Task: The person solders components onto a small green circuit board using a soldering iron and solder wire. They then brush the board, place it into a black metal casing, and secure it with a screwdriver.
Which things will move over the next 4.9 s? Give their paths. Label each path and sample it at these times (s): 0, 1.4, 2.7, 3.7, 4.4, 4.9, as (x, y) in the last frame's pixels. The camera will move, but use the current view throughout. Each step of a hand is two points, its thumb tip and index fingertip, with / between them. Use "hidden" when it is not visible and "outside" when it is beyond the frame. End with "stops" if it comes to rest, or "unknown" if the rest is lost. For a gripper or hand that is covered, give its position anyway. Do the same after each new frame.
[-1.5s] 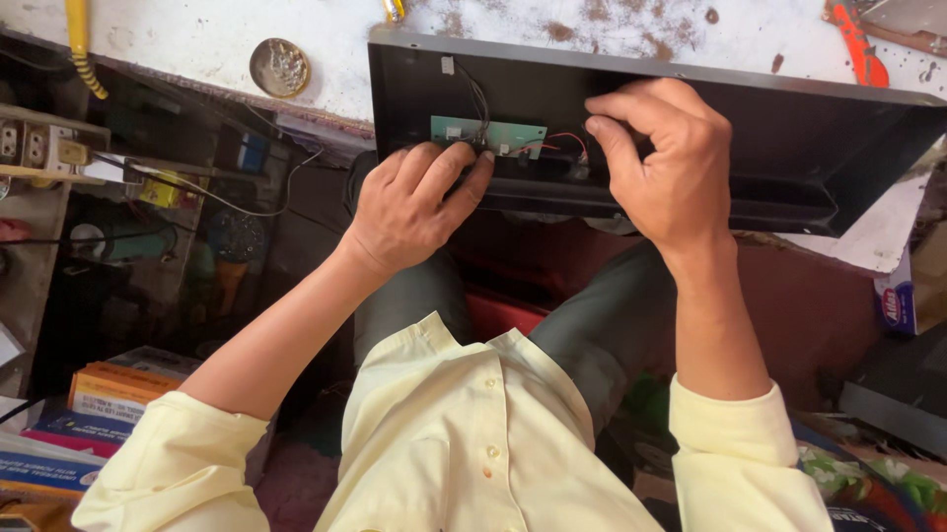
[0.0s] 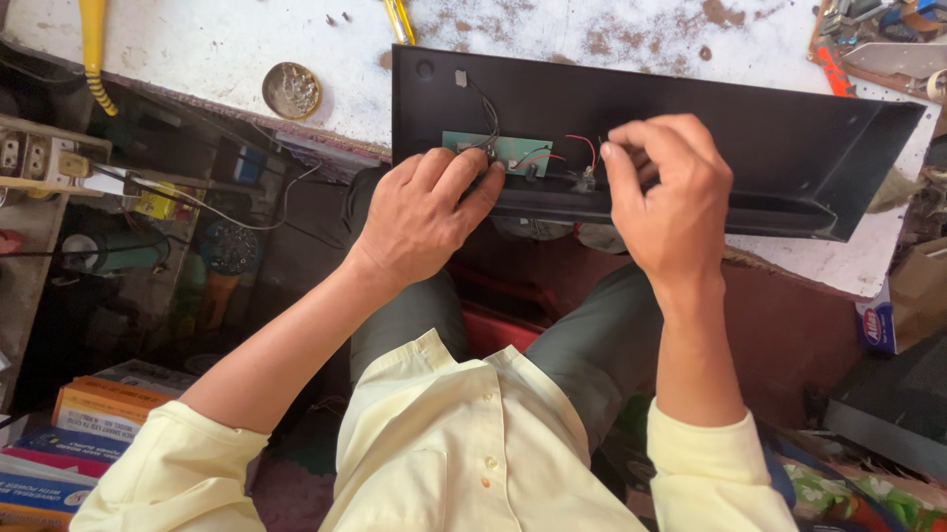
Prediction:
black metal casing: (636, 145) (677, 137) (680, 132) (666, 157) (610, 156) (673, 138)
small green circuit board: (497, 154) hidden hidden hidden (525, 203) hidden
left hand: (476, 205)/(497, 164) (457, 122)/(511, 103) (455, 120)/(511, 96) (477, 200)/(513, 170) (484, 253)/(500, 235) (488, 228)/(514, 203)
right hand: (606, 149)/(614, 139) (594, 148)/(613, 123) (604, 131)/(622, 97) (623, 162)/(620, 115) (333, 24)/(334, 12) outside

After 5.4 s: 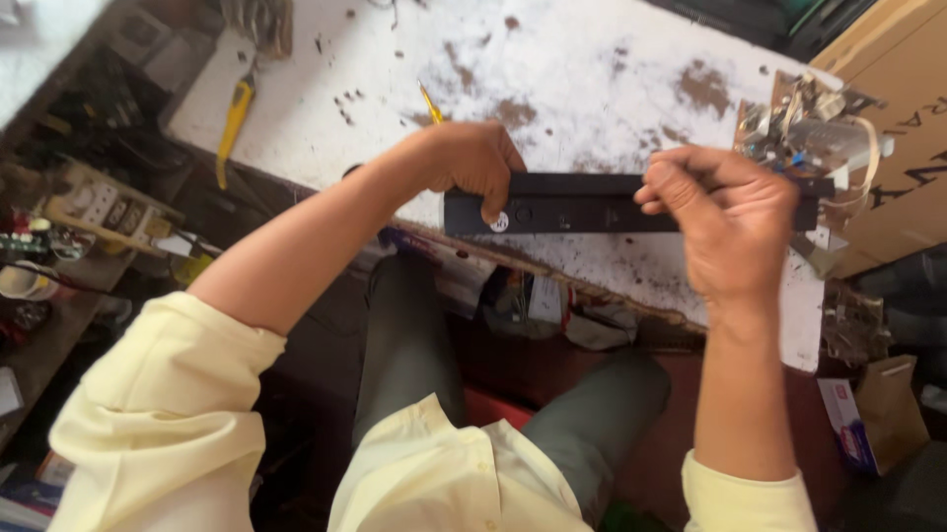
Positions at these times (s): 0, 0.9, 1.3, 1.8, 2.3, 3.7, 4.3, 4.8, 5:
black metal casing: (629, 204) (628, 207) (630, 206) (631, 213) (630, 211) (603, 196) (608, 205) (600, 198) (596, 196)
left hand: (492, 218)/(519, 203) (496, 222)/(519, 209) (496, 225)/(516, 211) (492, 224)/(514, 217) (492, 224)/(518, 215) (516, 213)/(504, 201) (513, 211)/(497, 200) unknown
right hand: (657, 167)/(655, 154) (522, 212)/(524, 201) (512, 214)/(520, 213) (512, 220)/(526, 229) (512, 221)/(520, 211) (568, 345)/(560, 333) (478, 256)/(486, 235) (465, 284)/(469, 264) (458, 282)/(465, 267)

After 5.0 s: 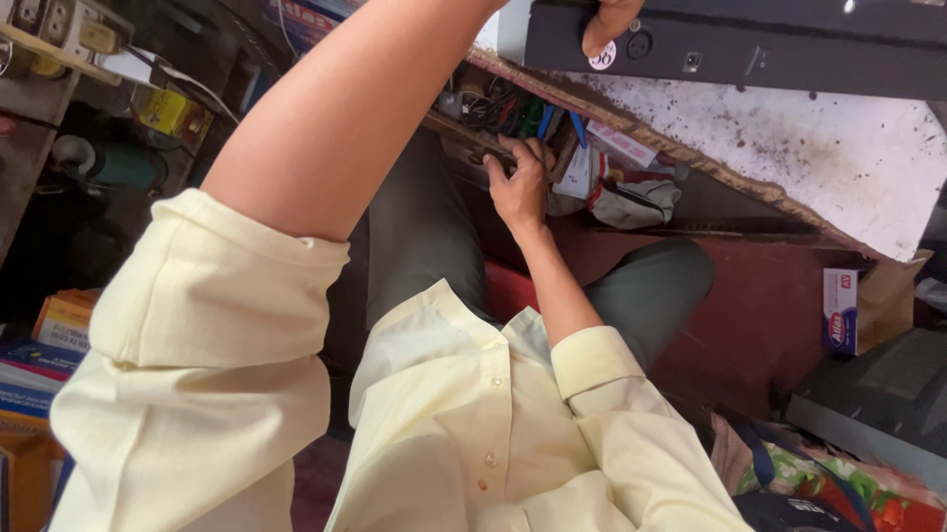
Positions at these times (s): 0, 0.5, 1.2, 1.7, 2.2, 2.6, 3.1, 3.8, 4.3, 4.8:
black metal casing: (740, 44) (779, 70) (779, 73) (818, 100) (828, 45) stops
yellow screwdriver: outside outside outside outside (946, 13) outside outside outside outside (738, 25)
left hand: (603, 75)/(592, 50) (587, 88)/(585, 62) (606, 132)/(625, 121) (604, 98)/(635, 77) (595, 50)/(635, 3) (601, 51)/(643, 13) (600, 52)/(644, 13) (596, 50)/(632, 27) (594, 49)/(624, 25) (594, 48)/(612, 26)
right hand: (490, 160)/(500, 141) (506, 125)/(511, 119) outside outside outside outside (746, 3)/outside outside outside (687, 42)/(755, 31)

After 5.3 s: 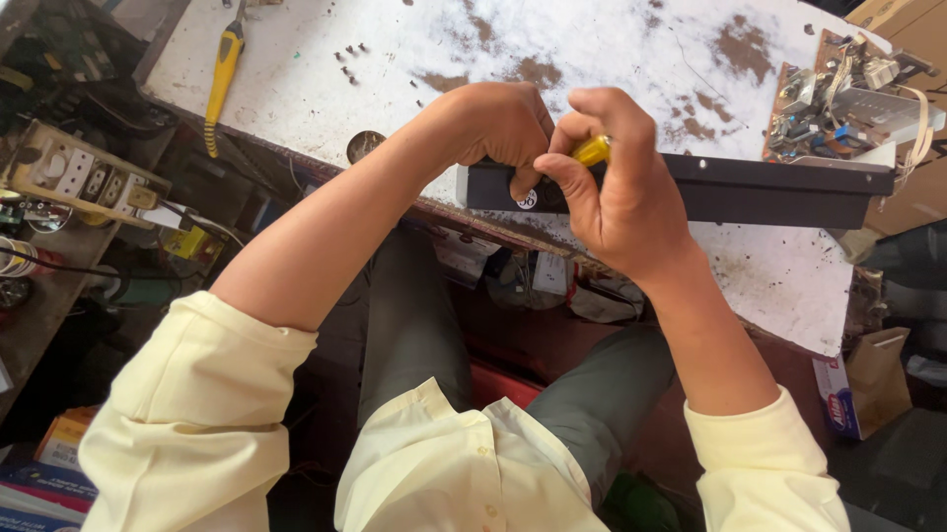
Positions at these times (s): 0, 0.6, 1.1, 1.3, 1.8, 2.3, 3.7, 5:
yellow screwdriver: (586, 154) (581, 162) (583, 173) (564, 179) (566, 183) hidden (615, 161) (646, 170)
left hand: (516, 198)/(530, 171) (516, 199)/(518, 176) (517, 198)/(525, 182) (520, 197)/(522, 181) (517, 199)/(533, 180) (519, 197)/(544, 178) (543, 205)/(556, 166) (554, 202)/(558, 175)
right hand: (544, 163)/(582, 120) (566, 161)/(605, 133) (567, 174)/(602, 165) (566, 183)/(596, 184) (575, 194)/(594, 181) (555, 207)/(562, 175) (598, 161)/(632, 128) (645, 167)/(687, 142)

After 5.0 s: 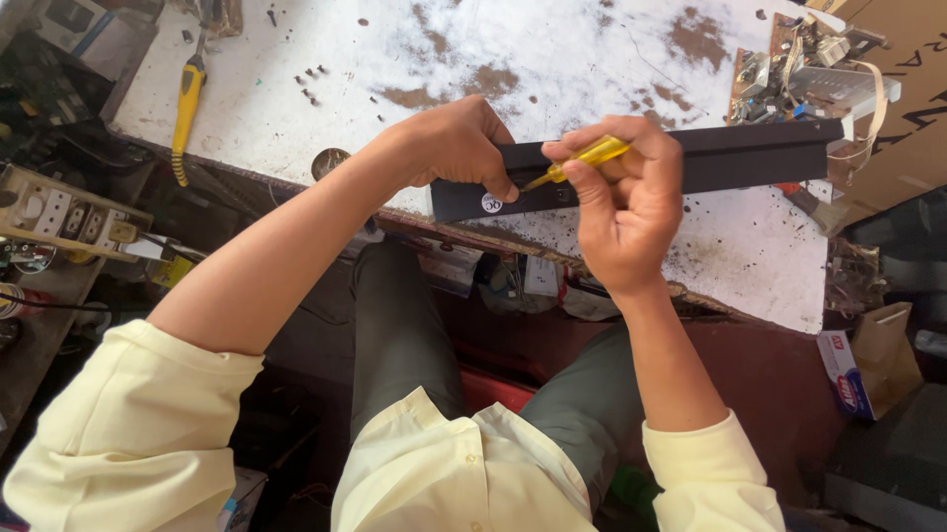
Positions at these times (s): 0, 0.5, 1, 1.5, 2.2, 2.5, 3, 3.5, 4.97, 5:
black metal casing: (636, 167) (655, 170) (651, 176) (643, 187) (649, 184) (651, 188) (647, 182) (637, 192) stops
yellow screwdriver: (580, 160) (564, 220) (543, 222) (713, 223) (628, 254) (614, 247) (560, 241) (547, 240) (546, 257) (545, 258)
left hand: (509, 201)/(514, 173) (515, 206)/(513, 187) (507, 217)/(511, 198) (502, 228)/(517, 201) (501, 222)/(525, 193) (502, 224)/(523, 198) (503, 223)/(523, 196) (503, 227)/(516, 202) stops
right hand: (579, 156)/(615, 127) (543, 207)/(536, 182) (545, 217)/(526, 197) (678, 182)/(676, 175) (580, 229)/(580, 225) (568, 225)/(566, 222) (530, 209)/(535, 198) (522, 213)/(532, 208) (516, 216)/(526, 203) (515, 216)/(525, 203)

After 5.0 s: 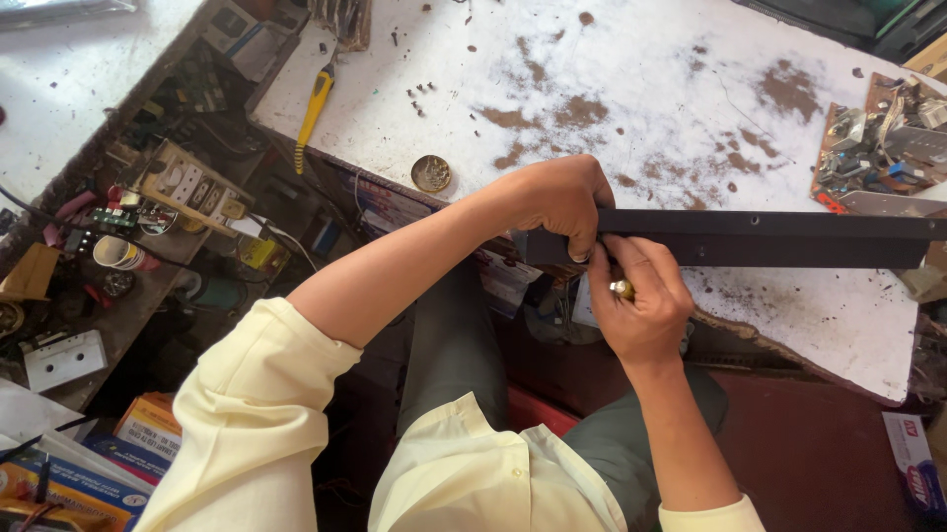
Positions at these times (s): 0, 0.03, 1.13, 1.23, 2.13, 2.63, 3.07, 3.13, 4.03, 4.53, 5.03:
black metal casing: (725, 239) (725, 240) (739, 232) (738, 232) (742, 226) (743, 230) (741, 233) (736, 235) (716, 245) stops
yellow screwdriver: (623, 290) (622, 290) (635, 265) (657, 264) (676, 332) (636, 302) (627, 302) (626, 307) (593, 318) (610, 337) (602, 343)
left hand: (577, 255)/(600, 238) (577, 255)/(600, 238) (580, 248)/(603, 227) (581, 248)/(605, 225) (572, 236)/(607, 222) (574, 247)/(604, 229) (574, 252)/(606, 231) (576, 257)/(607, 236) (586, 312)/(605, 270) (585, 299)/(603, 271) (587, 309)/(603, 273)
right hand: (598, 246)/(611, 235) (597, 246)/(610, 235) (604, 237)/(616, 231) (614, 247)/(625, 232) (682, 341)/(704, 339) (643, 328)/(653, 308) (626, 328)/(639, 309) (622, 331)/(634, 316) (599, 324)/(589, 320) (606, 326)/(604, 321) (596, 326)/(587, 324)

